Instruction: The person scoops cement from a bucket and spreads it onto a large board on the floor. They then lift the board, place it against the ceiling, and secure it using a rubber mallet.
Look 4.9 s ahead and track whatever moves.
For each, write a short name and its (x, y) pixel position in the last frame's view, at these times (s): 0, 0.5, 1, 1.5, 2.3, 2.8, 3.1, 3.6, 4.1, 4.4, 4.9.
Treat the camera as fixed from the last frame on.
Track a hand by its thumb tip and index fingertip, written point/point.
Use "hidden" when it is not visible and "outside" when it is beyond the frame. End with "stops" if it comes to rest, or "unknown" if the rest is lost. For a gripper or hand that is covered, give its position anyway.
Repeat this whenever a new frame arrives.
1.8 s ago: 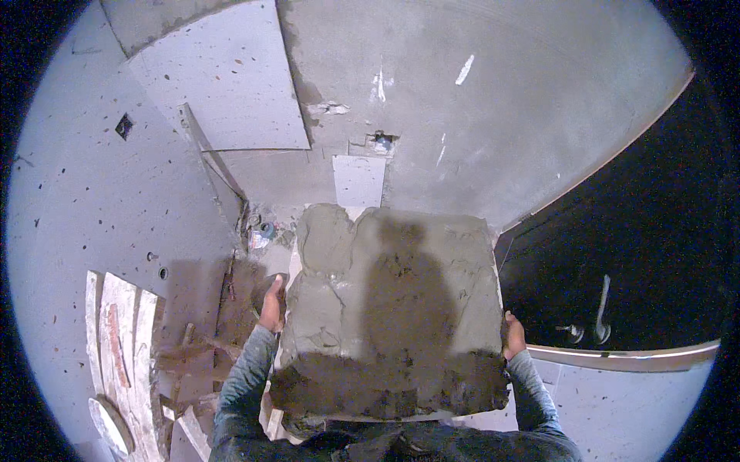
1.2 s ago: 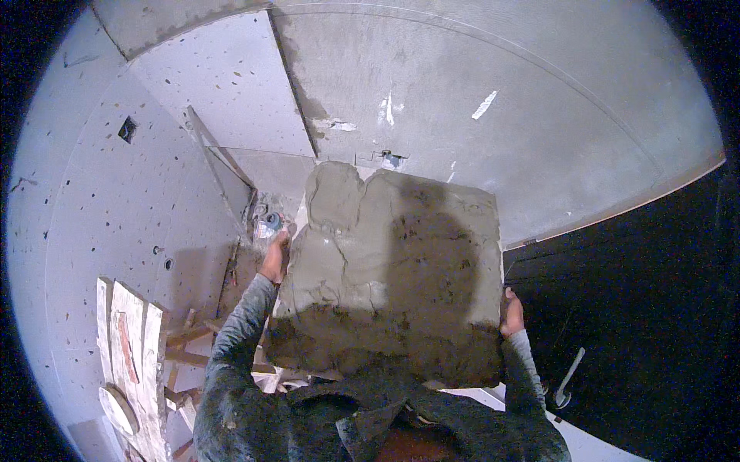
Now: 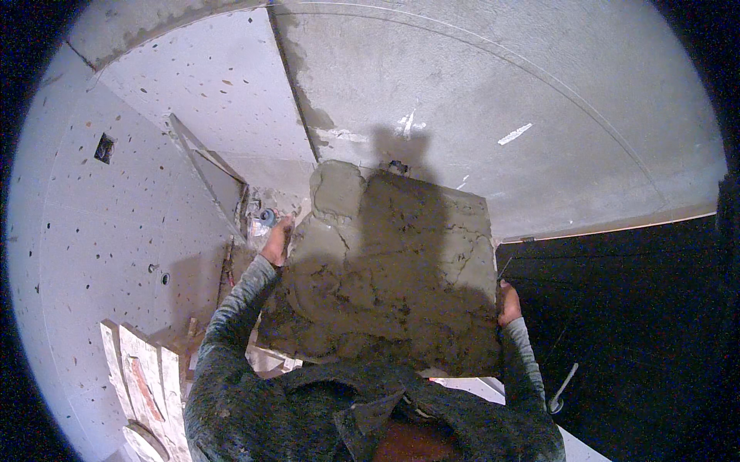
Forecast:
large speckled white tile with cement backing: (387, 275) (393, 267) (398, 256) (398, 231) (416, 163) (419, 143) (418, 134) (423, 126) stops
left hand: (288, 215)/(304, 218) (285, 205)/(295, 214) (270, 180)/(288, 202) (258, 172)/(266, 177) (277, 123)/(296, 126) (277, 124)/(294, 137) (280, 123)/(299, 131) (290, 117)/(311, 127) (287, 115)/(309, 126) (287, 115)/(307, 125) (304, 96)/(313, 100)
right hand: (501, 280)/(488, 280) (514, 268)/(498, 273) (530, 244)/(516, 253) (549, 215)/(525, 232) (573, 199)/(555, 195) (570, 188)/(552, 184) (572, 187)/(553, 185) (576, 182)/(560, 179) (576, 180)/(561, 176) (570, 180)/(555, 178) (566, 178)/(555, 178)

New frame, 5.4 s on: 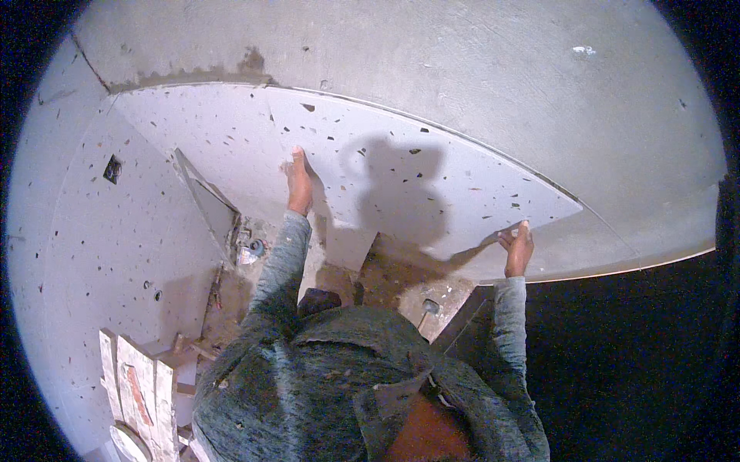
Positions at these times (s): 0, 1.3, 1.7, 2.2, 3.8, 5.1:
large speckled white tile with cement backing: (399, 182) (421, 194) (446, 202) (446, 203) hidden hidden
rubber mallet with wooden handle: (428, 311) (428, 311) (428, 311) (428, 311) (427, 315) (542, 205)
left hand: (294, 150)/(308, 151) (373, 164)/(321, 153) (459, 185)/(402, 136) (461, 188)/(400, 133) unknown
right hand: (525, 223)/(518, 224) (506, 227)/(514, 231) (584, 214)/(579, 211) (585, 239)/(580, 234) (415, 326)/(416, 328) (494, 238)/(505, 236)

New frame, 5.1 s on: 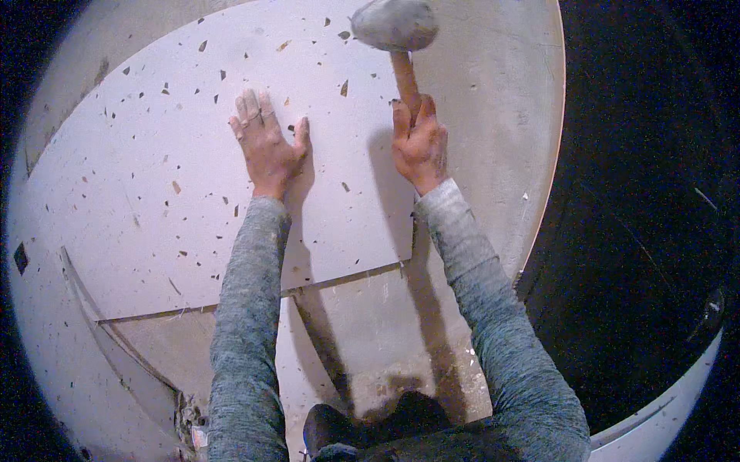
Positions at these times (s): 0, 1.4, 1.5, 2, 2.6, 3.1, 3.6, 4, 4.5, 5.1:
large speckled white tile with cement backing: hidden (244, 170) (242, 167) (236, 180) (280, 230) (286, 218) (254, 175) (265, 174) (260, 187) (273, 182)
rubber mallet with wooden handle: (398, 44) (124, 68) (119, 81) (220, 58) (411, 213) (369, 204) (152, 281) (165, 268) (151, 312) (179, 316)
right hand: (394, 105)/(409, 103) (197, 58)/(229, 44) (206, 58)/(236, 45) (353, 86)/(370, 73) (421, 247)/(427, 238) (394, 256)/(400, 243) (214, 262)/(218, 238) (206, 264)/(209, 241) (193, 291)/(195, 266) (210, 297)/(209, 274)

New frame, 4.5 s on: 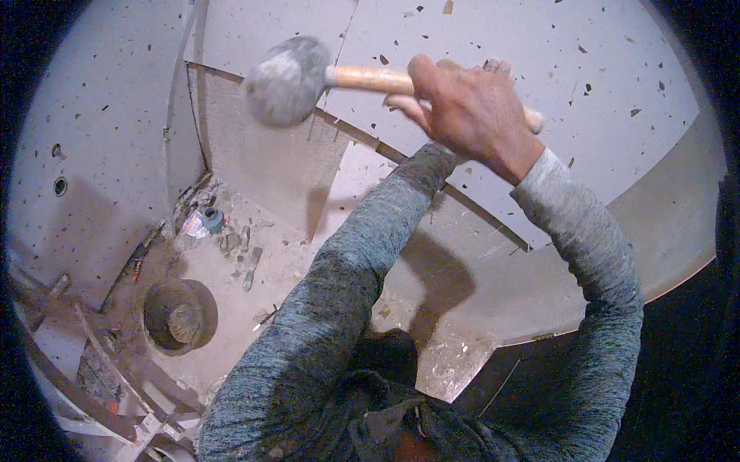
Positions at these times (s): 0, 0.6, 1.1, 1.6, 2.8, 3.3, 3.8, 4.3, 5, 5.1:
large speckled white tile with cement backing: (520, 87) (520, 90) (504, 84) (509, 83) (526, 60) (529, 69) (521, 86) (559, 79) stops
rubber mallet with wooden handle: (321, 79) (339, 107) (268, 149) (400, 39) (585, 55) (594, 275) (568, 306) (587, 263) (711, 218) (705, 236)
left hand: (516, 118)/(514, 76) (508, 113)/(507, 74) (503, 111)/(501, 72) (507, 115)/(502, 80) (499, 91)/(461, 37) (404, 15)/(352, 1) (518, 93)/(498, 46) (584, 132)/(586, 83) stops
right hand: (407, 101)/(434, 84) (401, 120)/(420, 101) (366, 133)/(386, 110) (463, 70)/(491, 60) (603, 121)/(615, 133) (576, 305)/(578, 302) (543, 335)/(534, 341) (564, 289)/(556, 289) (674, 208)/(678, 201) (669, 197)/(669, 192)

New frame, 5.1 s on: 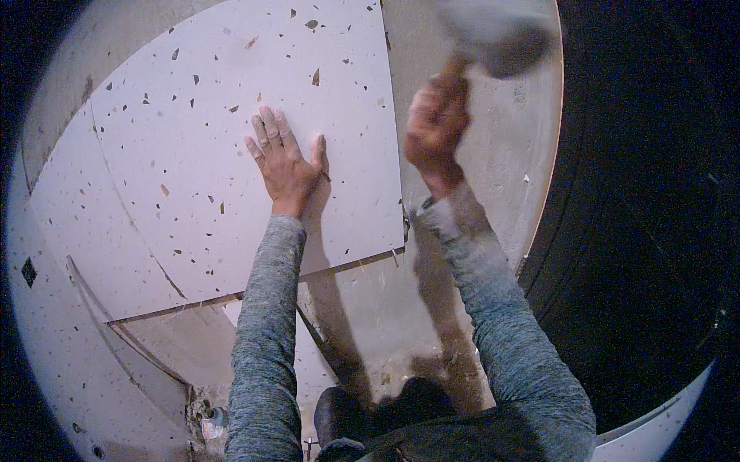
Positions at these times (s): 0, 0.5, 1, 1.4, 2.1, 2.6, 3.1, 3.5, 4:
large speckled white tile with cement backing: (257, 141) (255, 145) (254, 149) (259, 157) (256, 154) (250, 151) (258, 160) (269, 169) (263, 173)
rubber mallet with wooden handle: (486, 44) (391, 6) (472, 18) (415, 58) (375, 21) (250, 35) (374, 90) (448, 164) (392, 191)
right hand: (407, 84)/(409, 79) (397, 64)/(403, 60) (432, 50)/(437, 39) (413, 100)/(420, 90) (334, 82)/(348, 59) (265, 59)/(287, 55) (385, 139)/(398, 133) (423, 205)/(427, 195) (398, 222)/(405, 212)

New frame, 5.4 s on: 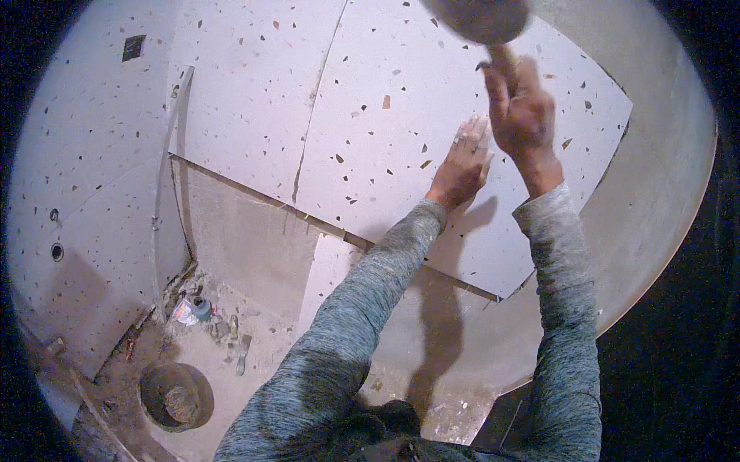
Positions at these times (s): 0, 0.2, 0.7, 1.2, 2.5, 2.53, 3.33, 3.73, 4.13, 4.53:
large speckled white tile with cement backing: (462, 136) (459, 128) (466, 139) (471, 134) (466, 139) (467, 142) (464, 152) stops
rubber mallet with wooden handle: (486, 25) (467, 32) (316, 164) (299, 183) (316, 185) (324, 187) (485, 384) (446, 413) stops
left hand: (488, 156)/(486, 126) (469, 159)/(461, 129) (435, 187)/(430, 166) (440, 187)/(428, 162) (440, 197)/(411, 157) (440, 196)/(410, 156) (369, 126)/(304, 120) (296, 159)/(289, 131) (289, 180)/(288, 156) (287, 208)/(285, 194)
right hand: (486, 68)/(502, 71) (481, 83)/(501, 88) (359, 175)/(378, 158) (349, 192)/(368, 174) (370, 208)/(392, 190) (376, 210)/(398, 191) (478, 407)/(475, 415) (446, 434)/(446, 442) (439, 436)/(441, 445) (435, 437)/(438, 444)

